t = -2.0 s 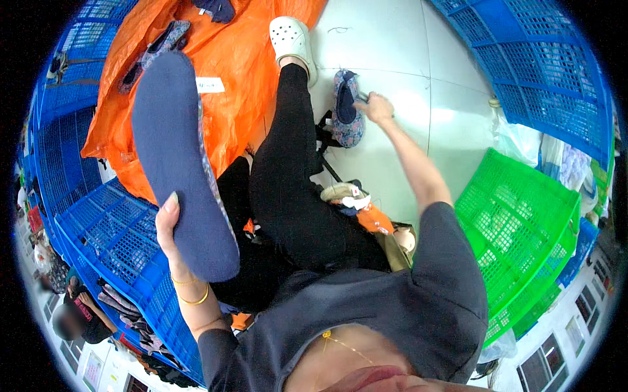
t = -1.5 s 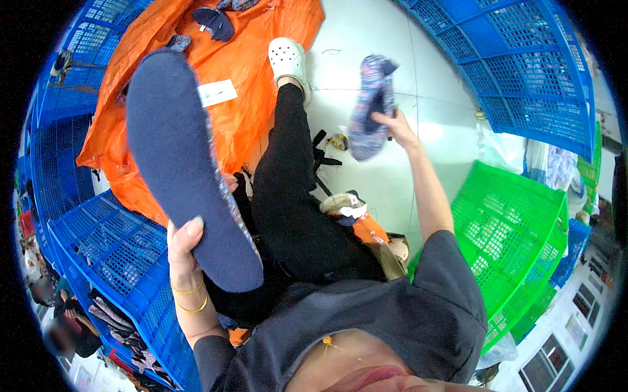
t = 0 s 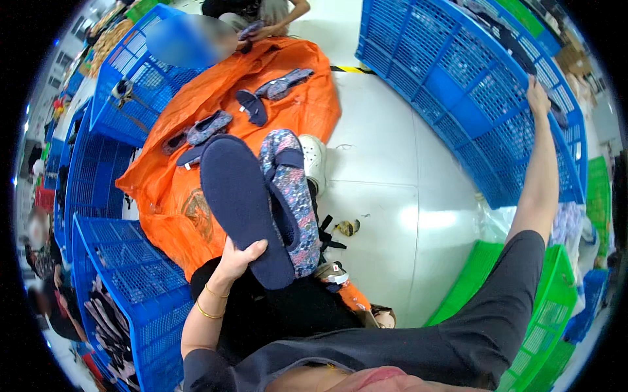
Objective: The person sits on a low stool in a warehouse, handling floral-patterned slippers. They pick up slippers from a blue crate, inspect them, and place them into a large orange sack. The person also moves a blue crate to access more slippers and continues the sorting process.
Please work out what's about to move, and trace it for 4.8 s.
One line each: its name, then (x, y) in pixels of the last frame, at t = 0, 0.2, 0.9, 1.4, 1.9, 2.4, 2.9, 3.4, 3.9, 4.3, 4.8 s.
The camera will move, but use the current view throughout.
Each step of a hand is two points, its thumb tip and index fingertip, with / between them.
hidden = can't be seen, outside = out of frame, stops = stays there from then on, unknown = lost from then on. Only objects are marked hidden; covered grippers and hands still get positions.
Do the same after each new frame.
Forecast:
floral slipper with navy sole: (242, 208) (244, 200) (202, 221) (203, 224) (220, 288) (222, 268) (232, 288) (237, 283) (249, 280) (247, 283) (238, 279)
floral slipper with navy sole: (291, 201) (293, 193) (241, 212) (247, 216) (229, 245) (255, 228) (269, 263) (274, 266) (281, 274) (283, 276) (283, 267)
large blue crate of slippers: (471, 93) (492, 107) (494, 133) (493, 129) (502, 163) (491, 155) (489, 132) (486, 117) (479, 113) (479, 116) (497, 150)
left hand: (263, 242)/(260, 219) (260, 237)/(258, 214) (209, 246)/(222, 232) (214, 253)/(226, 231) (210, 256)/(234, 220) (222, 273)/(236, 261) (244, 309)/(259, 291) (249, 308)/(260, 280) (260, 309)/(278, 290) (262, 311)/(281, 300) (249, 306)/(269, 302)
right hand: (530, 76)/(534, 82) (547, 89)/(550, 97) (543, 94)/(548, 98) (548, 99)/(551, 102) (554, 139)/(561, 141) (545, 127)/(549, 128) (544, 126)/(548, 128) (546, 130)/(548, 137) (547, 135)/(550, 144) (535, 123)/(541, 130) (492, 168)/(501, 170)

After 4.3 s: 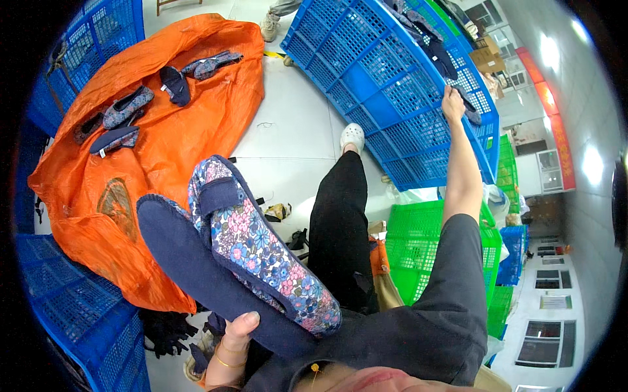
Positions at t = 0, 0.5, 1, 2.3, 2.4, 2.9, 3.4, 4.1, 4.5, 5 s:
floral slipper with navy sole: (211, 279) (202, 274) (220, 155) (322, 102) (320, 100) (321, 97) (325, 95) (309, 99) (304, 102) (288, 123)
floral slipper with navy sole: (261, 248) (255, 240) (279, 146) (343, 132) (342, 129) (341, 123) (346, 118) (329, 123) (324, 128) (307, 141)
large blue crate of slippers: (391, 88) (414, 110) (413, 121) (398, 122) (397, 123) (400, 125) (408, 113) (407, 128) (404, 142) (395, 132)
left hand: (247, 308)/(261, 285) (232, 305)/(253, 291) (232, 190)/(250, 185) (336, 121)/(330, 126) (335, 117)/(330, 123) (335, 110)/(329, 117) (338, 106)/(334, 109) (322, 115)/(318, 119) (316, 121)/(312, 125) (302, 137)/(299, 136)
right hand: (447, 86)/(450, 93) (418, 118)/(426, 119) (373, 147)/(379, 140) (367, 190)/(368, 175) (366, 186)/(368, 170) (363, 180)/(367, 165) (370, 177)/(373, 163) (339, 181)/(345, 164) (333, 183)/(340, 163) (316, 197)/(317, 176)

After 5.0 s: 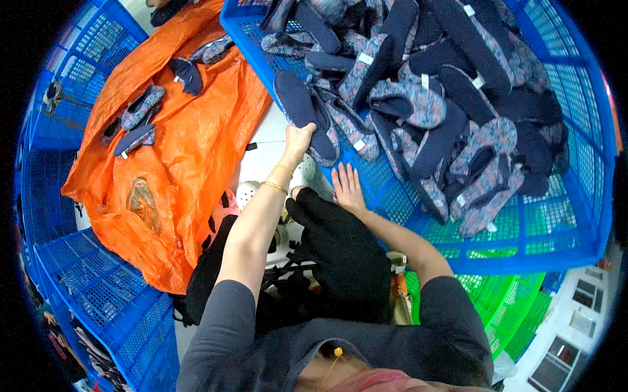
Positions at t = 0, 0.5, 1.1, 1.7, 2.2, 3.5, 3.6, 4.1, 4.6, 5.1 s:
floral slipper with navy sole: (297, 108) (303, 107) (334, 123) (338, 129) (338, 133) (193, 149) (171, 180) (143, 317) (240, 323) (285, 372)
floral slipper with navy sole: (323, 127) (327, 126) (358, 144) (366, 151) (363, 153) (240, 163) (219, 186) (191, 294) (291, 313) (345, 275)
large blue crate of slippers: (437, 118) (430, 126) (430, 112) (428, 114) (417, 119) (436, 107) (431, 103) (439, 127) (452, 269) (452, 269)
left hand: (315, 124)/(313, 122) (317, 126)/(314, 125) (350, 141)/(346, 142) (354, 146)/(344, 143) (358, 152)/(347, 152) (214, 164)/(218, 147) (192, 192)/(196, 173) (169, 317)/(160, 291) (264, 343)/(259, 320) (277, 371)/(273, 352)
right hand: (336, 190)/(336, 169) (343, 188)/(341, 170) (377, 195)/(378, 175) (592, 137)/(595, 135) (598, 167)/(604, 165) (585, 201)/(591, 204) (579, 199)/(586, 201) (565, 212)/(575, 208) (310, 327)/(308, 298) (352, 300)/(363, 270)

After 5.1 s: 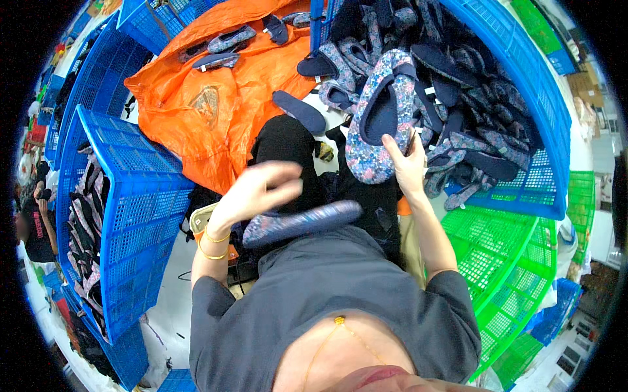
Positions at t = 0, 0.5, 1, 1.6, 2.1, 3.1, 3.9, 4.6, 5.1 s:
floral slipper with navy sole: (383, 116) (379, 88) (341, 142) (333, 145) (333, 143) (334, 143) (342, 152) (342, 152) (337, 144)
small black thread snips: hidden hidden (375, 143) (373, 150) (350, 156) (349, 150) (373, 143) (390, 151) (369, 152)
left hand: (300, 195)/(303, 180) (379, 87)/(378, 68) (344, 153)/(355, 125) (334, 152)/(333, 142) (332, 168)/(334, 160) (321, 174)/(318, 168) (356, 131)/(349, 129) (366, 127)/(359, 122) (345, 160)/(343, 143)
right hand: (385, 138)/(395, 122) (352, 151)/(359, 133) (360, 143)/(360, 136) (363, 155)/(367, 136) (352, 166)/(354, 145) (351, 159)/(353, 141) (377, 150)/(378, 145) (392, 155)/(386, 151) (362, 158)/(367, 145)

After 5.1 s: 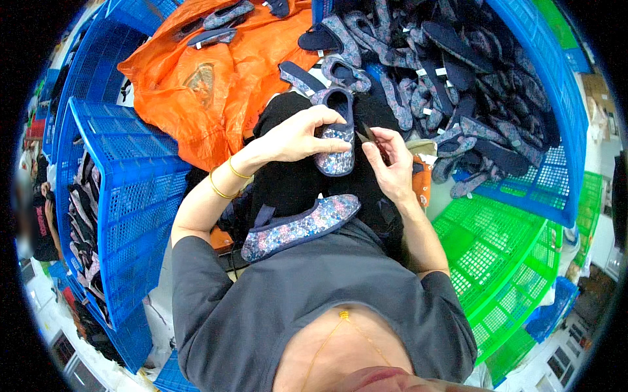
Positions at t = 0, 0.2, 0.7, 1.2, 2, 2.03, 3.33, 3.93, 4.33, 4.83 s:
floral slipper with navy sole: (300, 227) (300, 227) (300, 227) (300, 227) (300, 227) (300, 227) (343, 112) (338, 112) (331, 139) (332, 135)
floral slipper with navy sole: (335, 132) (335, 132) (338, 125) (348, 66) (344, 87) (345, 87) (227, 19) stops
small black thread snips: (373, 141) (362, 136) (373, 116) (386, 92) (381, 86) (382, 85) hidden hidden (363, 120) (373, 125)
left hand: (344, 151)/(343, 130) (341, 150)/(342, 131) (332, 141)/(334, 122) (306, 124)/(316, 89) (325, 116)/(332, 94) (326, 117)/(332, 94) (307, 153)/(305, 120) (325, 123)/(323, 114) (333, 113)/(333, 105) (353, 107)/(357, 98)
right hand: (364, 147)/(370, 132) (349, 140)/(357, 125) (371, 118)/(374, 110) (355, 95)/(356, 77) (380, 101)/(387, 80) (378, 99)/(387, 77) (399, 80)/(392, 67) (368, 72)/(357, 55) (336, 140)/(337, 117) (365, 136)/(370, 115)

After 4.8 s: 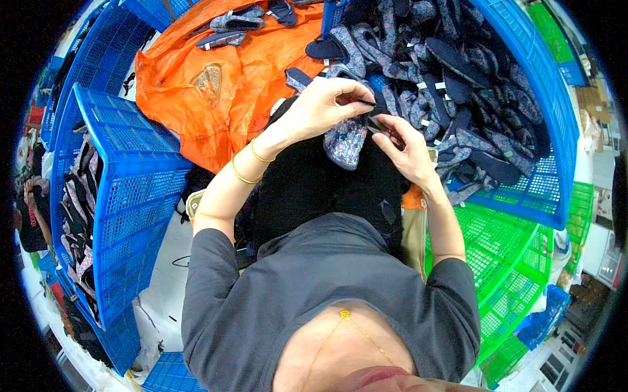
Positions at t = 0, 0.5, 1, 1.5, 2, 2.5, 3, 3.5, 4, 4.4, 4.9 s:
floral slipper with navy sole: (345, 135) (349, 140) (351, 137) (355, 101) (359, 106) (222, 20) (213, 37) stops
floral slipper with navy sole: (457, 62) (457, 62) (457, 62) (457, 62) (457, 62) (455, 57) (438, 34) (354, 70) (378, 91) (381, 68) (355, 100)
small black thread snips: (381, 128) (382, 129) (412, 132) (402, 128) (389, 123) hidden hidden hidden hidden hidden hidden
left hand: (366, 109)/(369, 102) (383, 116)/(386, 107) (355, 110)/(354, 90) (317, 94)/(326, 86) (334, 124)/(338, 107) (260, 44)/(263, 37) (333, 65)/(327, 46) (343, 110)/(333, 57) (334, 104)/(352, 92) (338, 118)/(338, 83) (334, 130)/(347, 125)
right hand: (374, 138)/(378, 119) (367, 132)/(380, 122) (394, 136)/(402, 120) (386, 111)/(372, 120) (360, 120)/(365, 107) (443, 72)/(455, 63) (449, 51)/(453, 44) (395, 78)/(387, 87) (408, 81)/(403, 88) (414, 65)/(417, 76) (364, 75)/(370, 80)

